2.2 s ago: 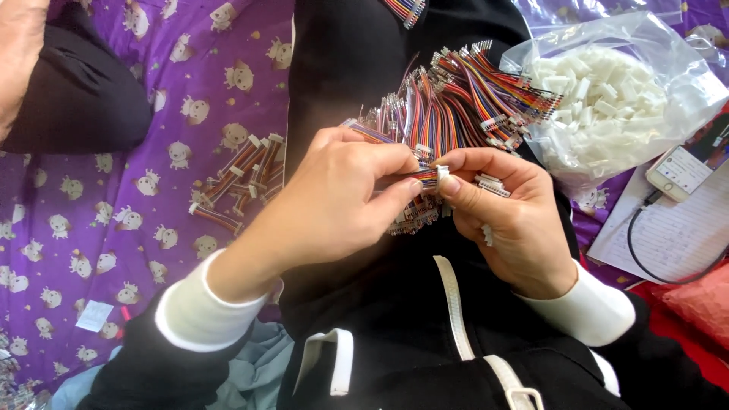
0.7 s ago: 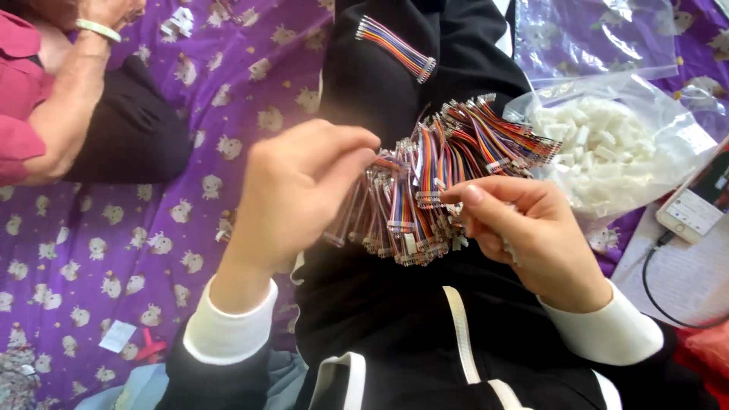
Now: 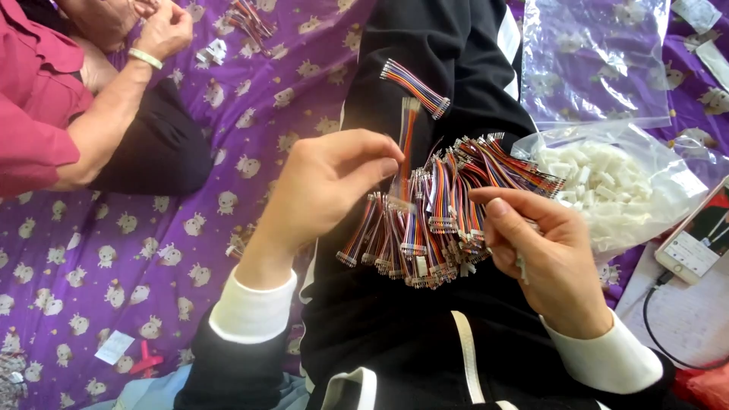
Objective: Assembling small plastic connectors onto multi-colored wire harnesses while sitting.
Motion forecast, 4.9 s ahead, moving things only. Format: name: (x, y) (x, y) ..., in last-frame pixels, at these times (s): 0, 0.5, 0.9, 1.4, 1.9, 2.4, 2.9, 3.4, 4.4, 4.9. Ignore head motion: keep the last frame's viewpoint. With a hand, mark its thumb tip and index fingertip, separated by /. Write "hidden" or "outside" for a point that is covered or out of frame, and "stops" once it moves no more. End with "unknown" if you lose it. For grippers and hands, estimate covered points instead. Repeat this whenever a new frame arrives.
multi-colored wire harness: (404, 154) (461, 173) (471, 194) (437, 190) (432, 223) (458, 262) (458, 242) (448, 218) (443, 228) (448, 234)
handful of white plastic connectors: (518, 256) (494, 262) (496, 251) (499, 251) (488, 273) (499, 272) (514, 271) (505, 241) (491, 252) (501, 259)
left hand: (390, 168)/(403, 155) (440, 188)/(448, 173) (452, 201)/(454, 175) (460, 225)/(476, 213) (432, 199)/(455, 195) (480, 256)/(494, 253) (470, 240)/(480, 248) (445, 226)/(457, 230) (440, 242)/(451, 244) (445, 246)/(452, 249)
right hand: (495, 208)/(474, 194) (481, 229)/(449, 218) (471, 252)/(454, 238) (458, 245)/(451, 242) (448, 278)/(436, 269) (484, 216)/(462, 223) (489, 215)/(468, 214) (526, 215)/(468, 181) (491, 205)/(467, 210) (469, 243)/(445, 221)

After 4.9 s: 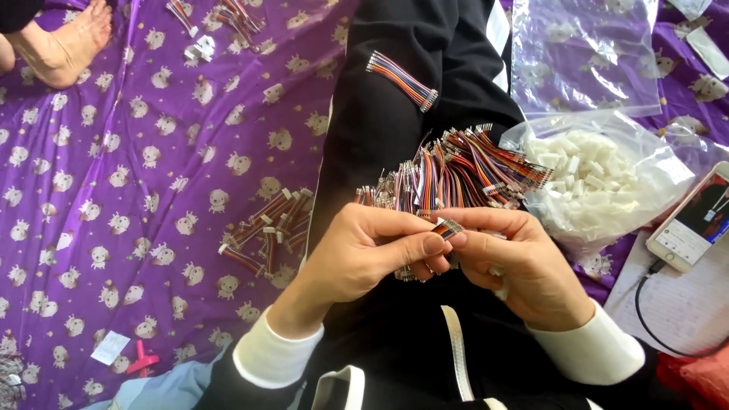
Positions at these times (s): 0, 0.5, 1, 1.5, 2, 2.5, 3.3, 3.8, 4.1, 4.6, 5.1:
multi-colored wire harness: (441, 232) (454, 257) (437, 255) (436, 255) (437, 257) (435, 263) (431, 251) (429, 250) (427, 251) (424, 239) (423, 240)
handful of white plastic connectors: (494, 256) (488, 241) (502, 240) (499, 241) (496, 244) (491, 247) (487, 242) (483, 242) (483, 241) (476, 243) (472, 245)
white plastic connector: hidden (448, 242) (457, 248) (453, 250) (451, 253) (450, 259) (444, 248) (441, 247) (442, 247) (438, 239) (434, 241)
left hand: (437, 245)/(445, 247) (446, 269)/(454, 273) (431, 262)/(435, 271) (430, 265)/(431, 274) (427, 259)/(429, 270) (423, 266)/(428, 278) (424, 255)/(427, 270) (421, 256)/(426, 270) (420, 264)/(426, 272) (419, 248)/(417, 265) (416, 253)/(414, 274)
right hand: (463, 241)/(439, 219) (465, 252)/(441, 229) (477, 249)/(460, 233) (471, 256)/(455, 238) (469, 257)/(459, 243) (466, 262)/(455, 249) (456, 255)/(450, 239) (455, 256)/(448, 238) (457, 252)/(449, 239) (444, 248)/(440, 230) (441, 250)/(435, 233)

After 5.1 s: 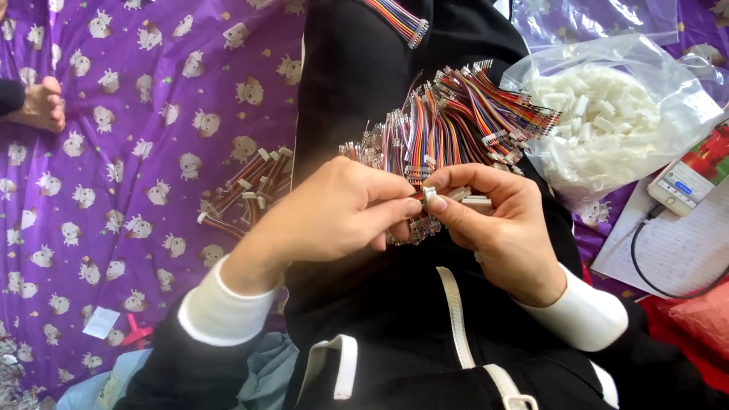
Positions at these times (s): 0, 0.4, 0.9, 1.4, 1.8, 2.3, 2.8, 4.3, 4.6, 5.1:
multi-colored wire harness: (417, 197) (417, 192) (411, 179) hidden hidden hidden hidden hidden hidden hidden
multi-colored wire harness: hidden hidden hidden hidden hidden (476, 150) (434, 190) (464, 233) (455, 238) (411, 227)
handful of white plastic connectors: (472, 200) (468, 202) (477, 192) (557, 179) (543, 197) (527, 217) (485, 236) (509, 270) (517, 257) (503, 217)
white plastic connector: (429, 197) (430, 194) (437, 179) hidden hidden hidden hidden hidden hidden hidden
white plastic connector: hidden hidden hidden hidden hidden hidden hidden hidden (463, 224) (449, 211)
left hand: (409, 211)/(407, 235) (409, 201)/(390, 219) (407, 183)/(404, 181) (401, 174)/(404, 152) (474, 169)/(479, 155) (468, 221)/(467, 208) (445, 162)/(468, 161) (460, 244)/(469, 250) (451, 243)/(463, 246) (417, 230)/(422, 239)
right hand: (438, 207)/(430, 188) (433, 205)/(428, 186) (446, 187)/(440, 169) (567, 119)/(534, 141) (511, 168)/(485, 195) (490, 210)/(471, 210) (443, 240)/(445, 238) (482, 214)/(459, 216) (483, 240)/(456, 217) (470, 218)/(448, 198)

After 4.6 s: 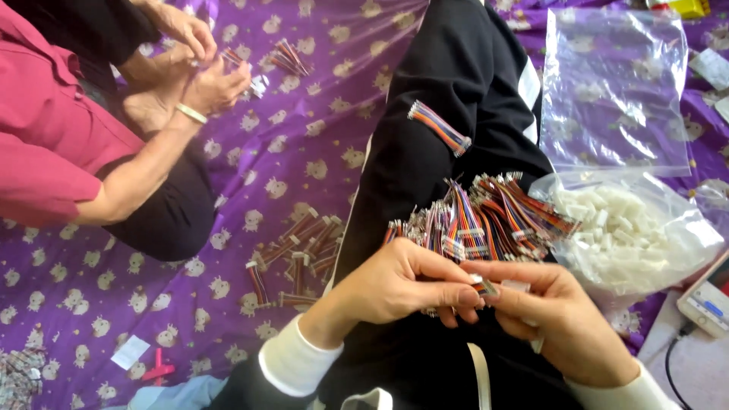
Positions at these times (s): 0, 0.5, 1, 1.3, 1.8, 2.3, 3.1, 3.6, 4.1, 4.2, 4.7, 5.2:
multi-colored wire harness: (469, 292) (431, 279) (431, 281) (443, 276) (447, 262) (448, 262) (446, 254) (429, 253) hidden hidden hidden hidden
multi-colored wire harness: (440, 126) (440, 126) (440, 126) (440, 126) (440, 126) (440, 126) (440, 126) (440, 126) (440, 126) (440, 126) (479, 182) (488, 202)
handful of white plastic connectors: (524, 313) (512, 275) (512, 280) (511, 277) (503, 264) (507, 265) (493, 265) (487, 263) (530, 263) (530, 260) (539, 253) (508, 279)
white plastic connector: (475, 279) (464, 267) (463, 272) (463, 270) (458, 261) (465, 262) (457, 257) (445, 254) hidden hidden hidden hidden
left hand: (468, 296)/(478, 299) (440, 282)/(443, 290) (440, 284)/(442, 291) (442, 284)/(442, 292) (446, 278)/(441, 295) (440, 270)/(439, 284) (437, 258)/(422, 269) (426, 261)/(415, 276) (363, 180)/(368, 165) (408, 136)/(414, 125) (455, 169)/(475, 164) (469, 227)/(481, 219)
right hand: (494, 295)/(469, 272) (483, 274)/(463, 255) (480, 280)/(461, 262) (480, 278)/(461, 258) (463, 269)/(455, 254) (474, 270)/(463, 250) (458, 265)/(454, 249) (458, 262)/(443, 241) (522, 221)/(496, 209) (519, 221)/(491, 212) (528, 207)/(487, 204) (489, 243)/(473, 252)

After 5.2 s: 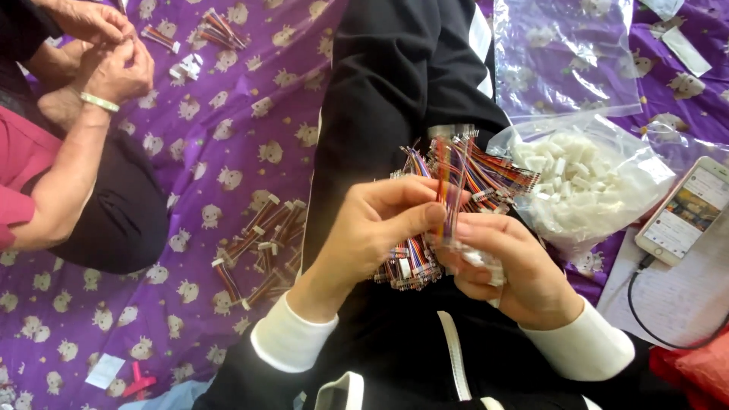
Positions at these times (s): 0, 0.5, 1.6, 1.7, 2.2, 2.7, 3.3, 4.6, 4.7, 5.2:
multi-colored wire harness: (450, 188) (419, 213) (428, 276) (428, 280) (425, 280) (429, 236) (446, 241) (458, 265) (462, 265) (451, 262)
handful of white plastic connectors: (483, 264) (464, 268) (500, 273) (496, 276) (492, 273) (486, 237) (487, 229) (510, 248) (515, 242) hidden
left hand: (437, 215)/(449, 206) (425, 202)/(450, 202) (448, 261)/(467, 266) (451, 264)/(471, 271) (447, 263)/(468, 271) (432, 230)/(445, 247) (448, 247)/(466, 245) (452, 273)/(460, 279) (457, 271)/(463, 276) (447, 270)/(457, 276)
right hand: (463, 229)/(447, 240) (434, 270)/(422, 276) (472, 224)/(444, 230) (464, 230)/(439, 230) (464, 226)/(436, 228) (501, 199)/(448, 166) (497, 186)/(453, 203) (481, 259)/(463, 251) (491, 253)/(480, 247) outside

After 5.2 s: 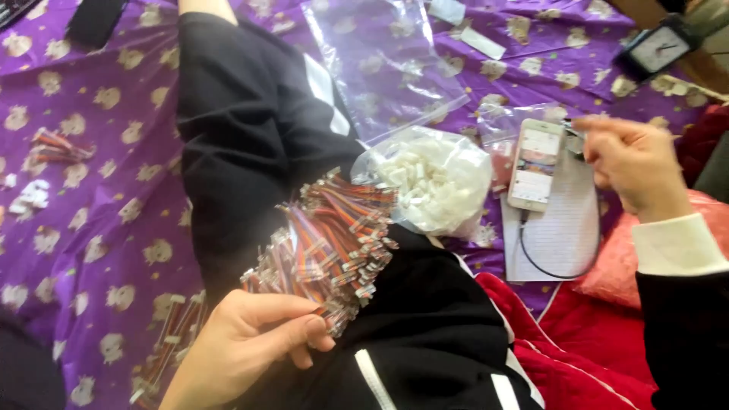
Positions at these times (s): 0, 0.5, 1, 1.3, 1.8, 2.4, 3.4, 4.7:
multi-colored wire harness: (319, 315) (319, 317) (319, 316) (320, 314) (323, 315) (328, 312) (340, 310) (325, 300)
handful of white plastic connectors: hidden hidden hidden hidden hidden hidden (381, 311) (370, 270)
left hand: (315, 327)/(331, 325) (314, 330)/(325, 328) (314, 328)/(327, 331) (315, 327)/(327, 327) (319, 326)/(330, 331) (322, 324)/(337, 324) (336, 318)/(352, 319) (317, 314)/(324, 326)
right hand: (592, 142)/(575, 124) (559, 185)/(548, 155) (553, 189)/(542, 179) (552, 190)/(538, 173) (546, 197)/(532, 187) (578, 156)/(573, 126) (347, 298)/(325, 295) (359, 288)/(340, 275)

